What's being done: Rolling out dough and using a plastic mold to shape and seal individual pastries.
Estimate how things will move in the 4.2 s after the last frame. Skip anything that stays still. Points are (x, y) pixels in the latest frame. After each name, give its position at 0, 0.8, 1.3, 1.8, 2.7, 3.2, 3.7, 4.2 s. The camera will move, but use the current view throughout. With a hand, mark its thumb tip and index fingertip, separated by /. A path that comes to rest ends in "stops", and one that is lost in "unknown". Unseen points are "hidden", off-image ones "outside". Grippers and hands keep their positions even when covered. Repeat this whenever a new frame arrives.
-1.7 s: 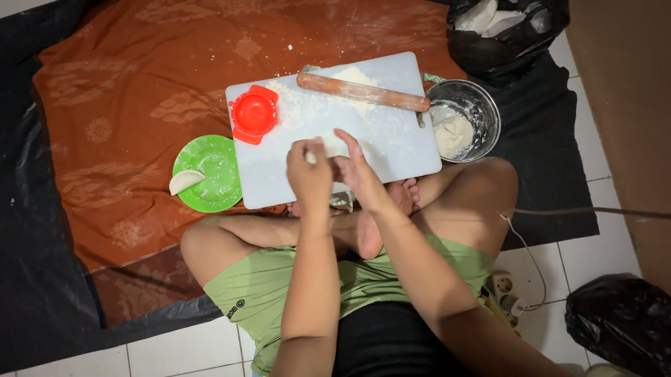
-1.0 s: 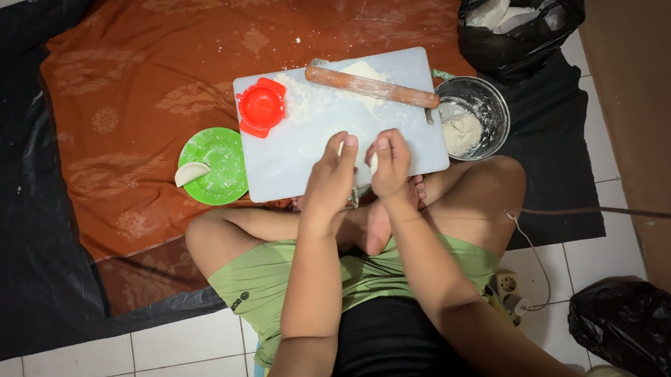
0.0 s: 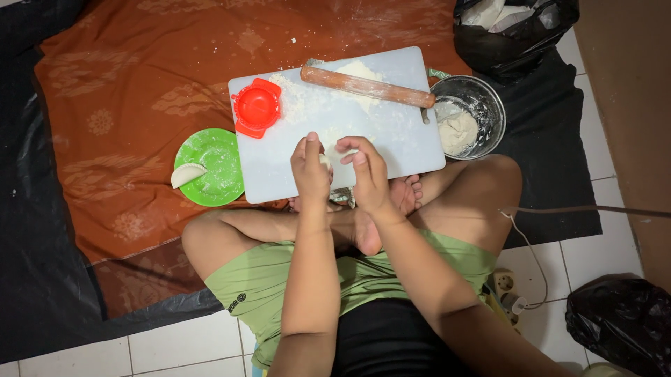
small white dough ball: (324, 162) (358, 149) (314, 162) (373, 161) (322, 162) (382, 158) (317, 152) (343, 162)
left hand: (308, 136)/(321, 155) (363, 136)/(352, 129) (309, 132)/(322, 157) (360, 143)/(342, 136) (324, 140)/(334, 160) (347, 137)/(347, 132) (324, 139)/(322, 133) (318, 138)/(334, 141)
right hand: (361, 151)/(338, 142) (393, 128)/(376, 121) (377, 141)/(352, 131) (396, 136)/(372, 140) (386, 156)/(353, 131) (364, 146)/(365, 152) (387, 138)/(356, 118) (378, 144)/(351, 142)

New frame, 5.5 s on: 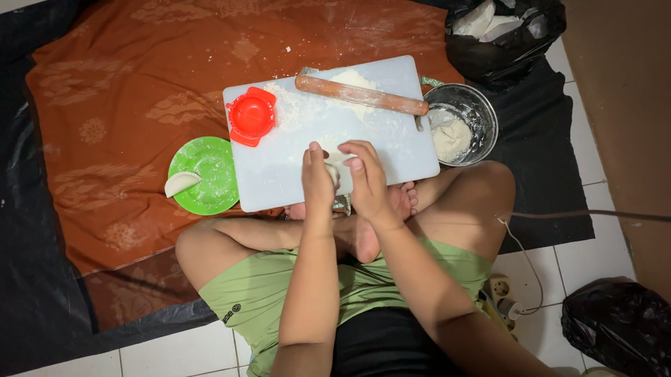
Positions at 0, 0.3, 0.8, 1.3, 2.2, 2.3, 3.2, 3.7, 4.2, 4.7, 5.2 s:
small white dough ball: (331, 175) (369, 171) (343, 160) (330, 167) (308, 162) (308, 166) (360, 168) (320, 171) (375, 162) (334, 155) (325, 173)
left hand: (310, 144)/(329, 157) (344, 146)/(351, 140) (355, 148)/(347, 147) (318, 140)/(328, 160) (313, 144)/(318, 152) (315, 144)/(321, 157) (354, 150)/(338, 148) (311, 145)/(321, 159) (352, 148)/(338, 147) (344, 145)/(337, 141) (304, 144)/(325, 158)
right hand: (359, 157)/(338, 147) (377, 140)/(367, 141) (379, 135)/(358, 126) (358, 153)/(344, 135) (381, 150)/(345, 131) (385, 150)/(347, 134) (374, 140)/(362, 141) (356, 148)/(340, 146) (368, 151)/(369, 153) (368, 142)/(342, 136) (348, 159)/(332, 160)

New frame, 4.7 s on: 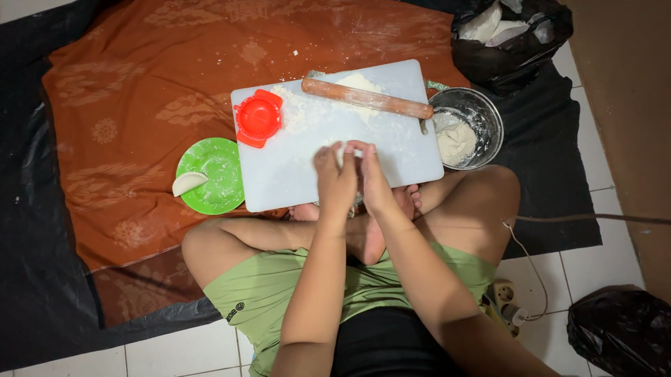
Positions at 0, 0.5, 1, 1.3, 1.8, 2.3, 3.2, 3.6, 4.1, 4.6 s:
small white dough ball: (341, 157) (331, 175) (387, 178) (369, 173) (328, 177) (381, 179) (332, 177) (380, 181) (329, 161) (320, 173)
left hand: (351, 147)/(344, 144) (311, 146)/(332, 160) (346, 149)/(355, 149) (341, 149)/(354, 145) (308, 154)/(334, 173) (347, 149)/(352, 151) (330, 152)/(334, 175) (346, 153)/(358, 157) (337, 151)/(337, 146) (310, 149)/(325, 172)
right hand: (374, 145)/(349, 139) (354, 160)/(338, 162) (391, 149)/(383, 177) (390, 147)/(371, 160) (365, 159)/(349, 161) (400, 152)/(381, 170) (363, 165)/(344, 164) (398, 157)/(380, 161) (371, 146)/(353, 136) (358, 159)/(343, 158)

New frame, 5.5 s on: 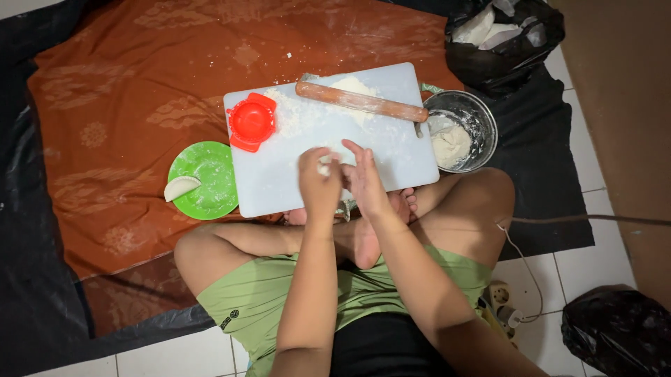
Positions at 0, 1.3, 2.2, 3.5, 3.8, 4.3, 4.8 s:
small white dough ball: (324, 168) (309, 171) (372, 178) (379, 171) (353, 175) (325, 181) (379, 175)
left hand: (335, 163)/(329, 153) (317, 157)/(318, 161) (340, 155)/(343, 155) (331, 156)/(336, 156) (345, 158)/(340, 152) (312, 155)/(330, 176) (323, 151)/(334, 148)
right hand: (374, 149)/(340, 140) (355, 156)/(337, 147) (367, 156)/(363, 180) (363, 158)/(378, 163) (368, 150)/(360, 144) (355, 163)/(338, 159) (365, 155)/(368, 176)

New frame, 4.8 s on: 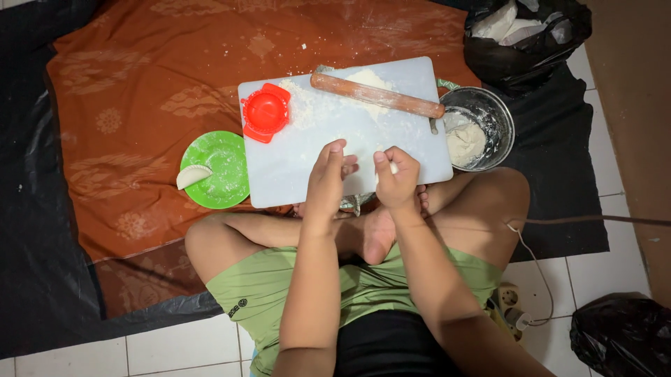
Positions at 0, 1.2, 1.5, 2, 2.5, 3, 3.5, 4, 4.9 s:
small white dough ball: (390, 170) (382, 172) (385, 167) (316, 170) (375, 173) (352, 175) (331, 177) (384, 181) hidden
left hand: (335, 143)/(345, 141) (360, 153)/(354, 148) (356, 150)/(355, 146) (323, 149)/(334, 172) (363, 145)/(365, 150) (357, 157)/(352, 154) (309, 149)/(338, 174) (349, 149)/(344, 144) (337, 147)/(337, 149)
right hand: (377, 149)/(379, 170) (365, 156)/(362, 171) (380, 144)/(375, 169) (368, 149)/(350, 148) (383, 147)/(373, 156) (383, 148)/(364, 141) (365, 168)/(346, 157) (400, 143)/(389, 150) (366, 167)/(345, 159)

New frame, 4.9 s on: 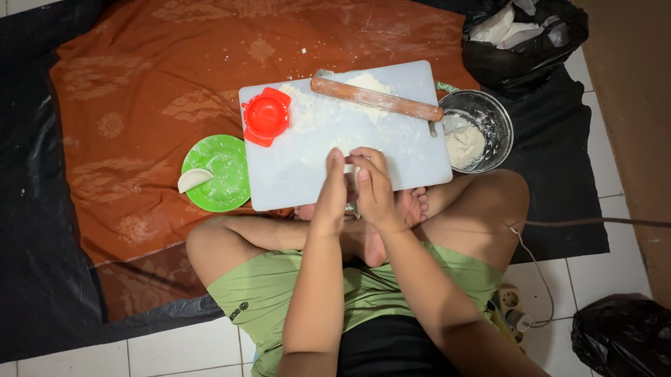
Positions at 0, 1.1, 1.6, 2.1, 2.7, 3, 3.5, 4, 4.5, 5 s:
small white dough ball: hidden (324, 174) (392, 173) (314, 170) (367, 171) (401, 170) (328, 168) (331, 169) (336, 170) (340, 172)
left hand: (337, 149)/(336, 151) (333, 153)/(342, 176) (350, 154)/(352, 150) (320, 153)/(327, 165) (344, 149)/(352, 143) (356, 154)/(358, 151) (342, 151)/(345, 170) (356, 148)/(350, 140) (370, 156)/(360, 146) (317, 141)/(336, 154)
right hand: (366, 168)/(344, 161) (374, 165)/(352, 158) (377, 158)/(386, 164) (383, 157)/(351, 147) (376, 169)/(357, 168) (392, 152)/(396, 157) (386, 153)/(361, 148) (367, 154)/(356, 159) (386, 141)/(371, 132) (359, 169)/(340, 154)

